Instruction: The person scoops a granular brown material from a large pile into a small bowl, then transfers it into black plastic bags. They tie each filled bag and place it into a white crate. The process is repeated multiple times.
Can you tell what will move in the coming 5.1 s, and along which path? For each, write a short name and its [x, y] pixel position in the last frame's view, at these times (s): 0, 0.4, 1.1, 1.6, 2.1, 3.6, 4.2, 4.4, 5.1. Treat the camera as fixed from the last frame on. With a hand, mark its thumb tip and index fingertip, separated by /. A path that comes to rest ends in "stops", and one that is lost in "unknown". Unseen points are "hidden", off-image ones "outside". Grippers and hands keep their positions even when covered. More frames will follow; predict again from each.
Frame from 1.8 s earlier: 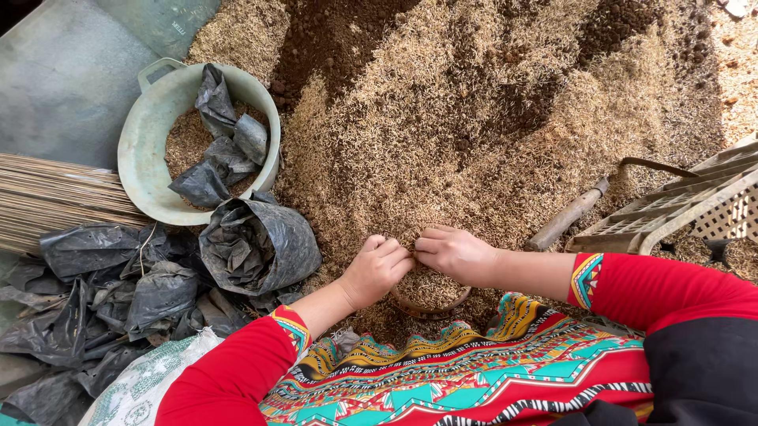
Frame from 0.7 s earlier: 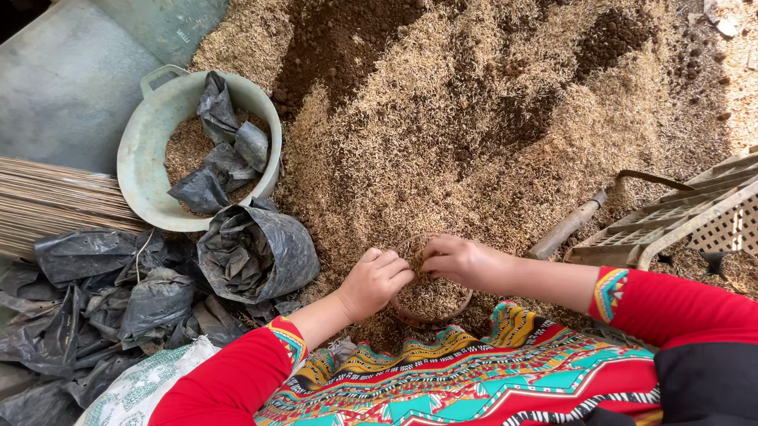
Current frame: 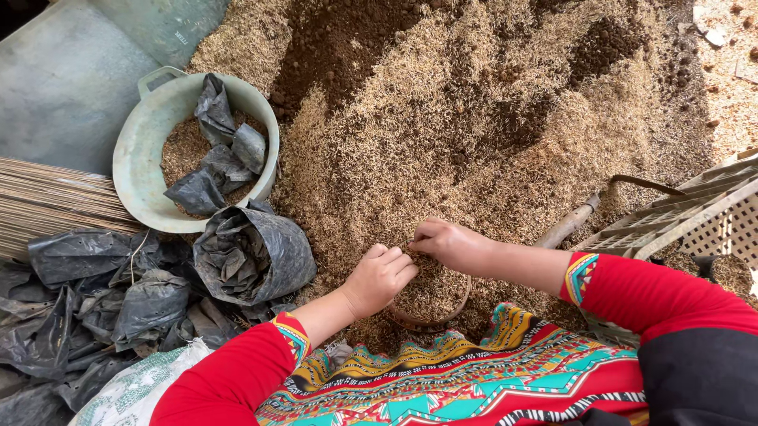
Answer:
left hand: [404, 281]/[412, 273] [406, 284]/[414, 275] [410, 261]/[407, 254] [414, 241]/[417, 237] [406, 260]/[396, 280] [404, 246]/[390, 251] [408, 241]/[411, 236] [404, 242]/[405, 235] [410, 251]/[402, 268]
right hand: [436, 254]/[411, 247] [441, 267]/[417, 263] [450, 233]/[441, 231] [479, 244]/[470, 237] [430, 262]/[418, 250] [431, 258]/[422, 246] [432, 255]/[421, 245] [441, 259]/[415, 249] [442, 275]/[422, 268]

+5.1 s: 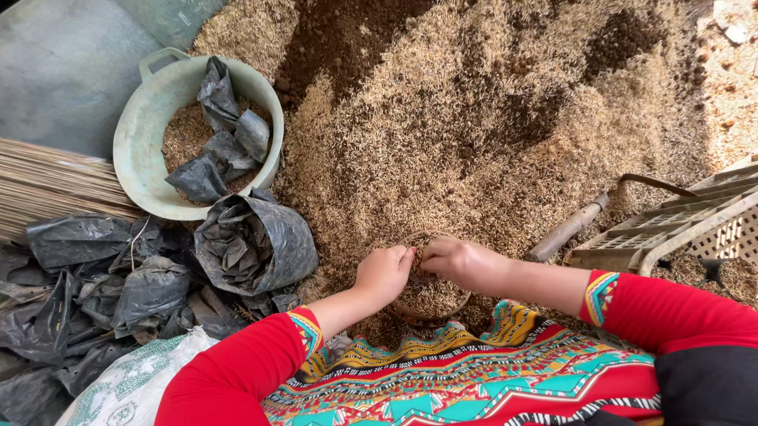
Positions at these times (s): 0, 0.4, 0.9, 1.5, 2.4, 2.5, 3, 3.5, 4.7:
small black plastic planting bag: [423, 263] [422, 264] [417, 253] [417, 261] [412, 261] [412, 259] [490, 214] [746, 228] [686, 228]
left hand: [414, 247]/[405, 265] [409, 246]/[403, 263] [408, 246]/[403, 270] [404, 248]/[392, 253] [406, 246]/[390, 257] [405, 243]/[393, 253] [453, 174]/[470, 204] [602, 208]/[609, 237] [368, 218]/[372, 231]
right hand: [446, 273]/[425, 265] [437, 247]/[415, 252] [442, 271]/[423, 261] [427, 258]/[416, 240] [425, 250]/[433, 258] [421, 245]/[431, 252] [521, 199]/[529, 220] outside [726, 220]/[728, 227]

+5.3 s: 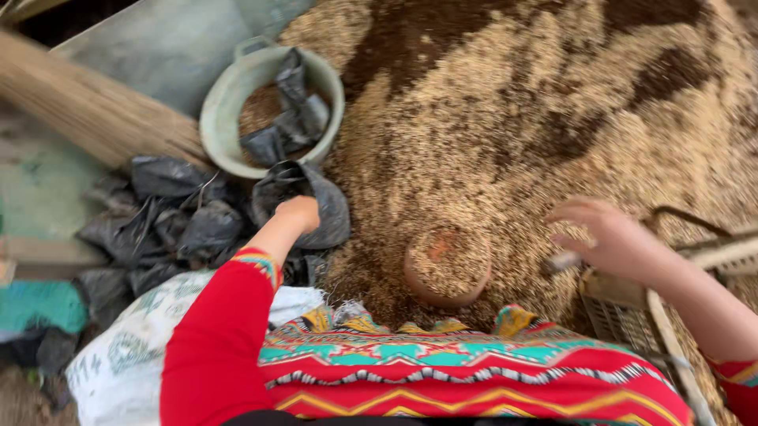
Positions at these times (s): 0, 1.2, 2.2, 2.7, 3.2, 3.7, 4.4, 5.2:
small black plastic planting bag: hidden [379, 168] [424, 231] [438, 214] [385, 186] [390, 193] [412, 206] [416, 208]
left hand: [312, 220]/[309, 216] [372, 141]/[370, 146] [423, 199]/[425, 214] [421, 230]/[421, 224] [366, 194]/[378, 183] [370, 193]/[381, 188] [393, 204]/[415, 191] [396, 209]/[419, 193]
right hand: [556, 242]/[547, 220] [399, 182]/[399, 152] [437, 233]/[434, 233] [446, 246]/[442, 240] [442, 202]/[430, 195] [448, 216]/[432, 202] [526, 139]/[567, 102] [483, 169]/[499, 170]

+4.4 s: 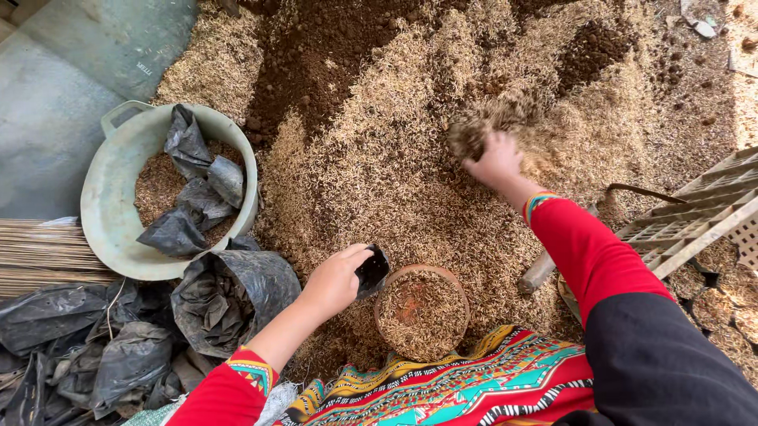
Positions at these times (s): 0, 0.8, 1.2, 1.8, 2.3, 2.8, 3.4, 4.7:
small black plastic planting bag: [371, 271] [375, 274] [373, 274] [367, 277] [365, 280] [408, 306] [409, 312] [409, 315]
left hand: [349, 275]/[370, 254] [354, 283]/[374, 258] [353, 285]/[373, 258] [348, 285]/[365, 258] [345, 289]/[365, 262] [388, 302]/[408, 286] [391, 308]/[413, 291] [388, 318]/[409, 295]
right hand: [463, 163]/[490, 120] [430, 207]/[446, 201] [405, 256]/[395, 251] [414, 195]/[437, 198] [453, 211]/[465, 205] [413, 202]/[410, 189] [441, 211]/[437, 206] [434, 214]/[427, 209]

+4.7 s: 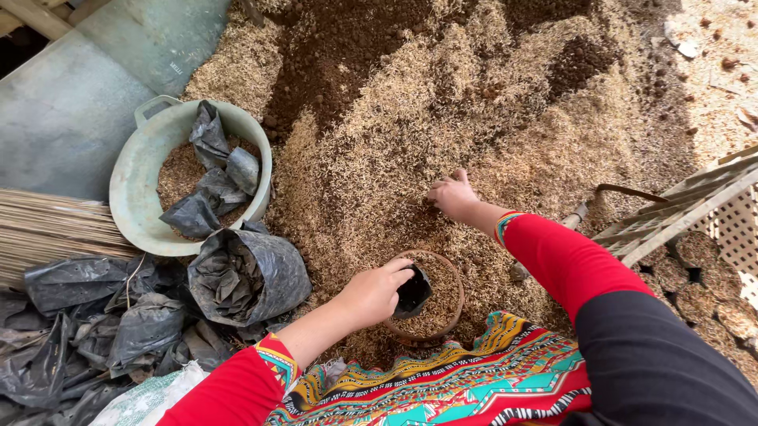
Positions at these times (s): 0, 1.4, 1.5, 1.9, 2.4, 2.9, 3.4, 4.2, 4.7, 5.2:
left hand: [391, 294]/[411, 274] [385, 282]/[402, 264] [386, 281]/[402, 263] [391, 279]/[404, 264] [394, 275]/[403, 264] [395, 277]/[407, 263] [389, 278]/[408, 264] [392, 282]/[410, 265] stops
right hand: [437, 206]/[429, 201] [420, 245]/[408, 225] [437, 237]/[421, 228] [440, 186]/[448, 177] [456, 204]/[482, 185] [435, 196]/[446, 199] [443, 187]/[449, 189] [422, 201]/[427, 182] [441, 191]/[437, 188] [442, 189]/[460, 198]

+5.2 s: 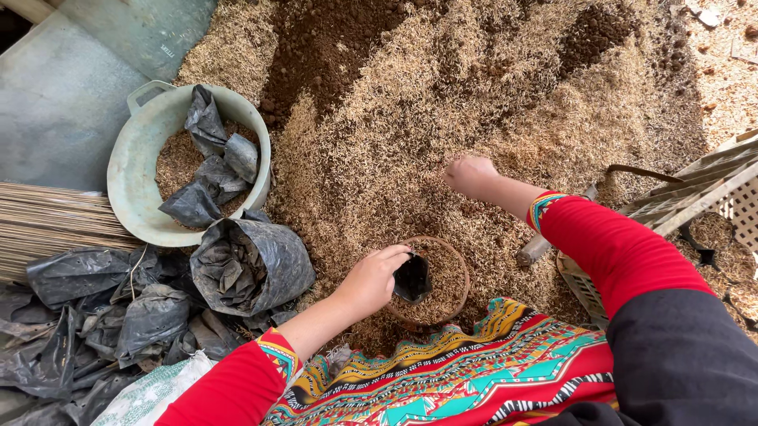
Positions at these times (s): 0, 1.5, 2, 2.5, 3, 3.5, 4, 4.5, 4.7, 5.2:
small black plastic planting bag: [411, 277] [413, 277] [412, 278] [410, 276] [410, 276] [410, 280] [413, 279] [420, 276] [406, 282] [415, 257]
left hand: [386, 275]/[408, 259] [388, 278]/[409, 260] [392, 276]/[406, 262] [388, 275]/[403, 261] [387, 275]/[405, 260] [395, 271]/[404, 263] [391, 275]/[412, 259] [391, 281]/[414, 257] [380, 284]/[401, 257] [390, 265]/[404, 238]
right hand: [443, 176]/[462, 186] [472, 179]/[468, 176] [464, 190]/[463, 179] [485, 175]/[480, 174] [479, 187]/[469, 183] [529, 163]/[518, 152] [445, 232]/[430, 213] [444, 195]/[466, 199] [455, 236]/[480, 214] [420, 235]/[426, 204]

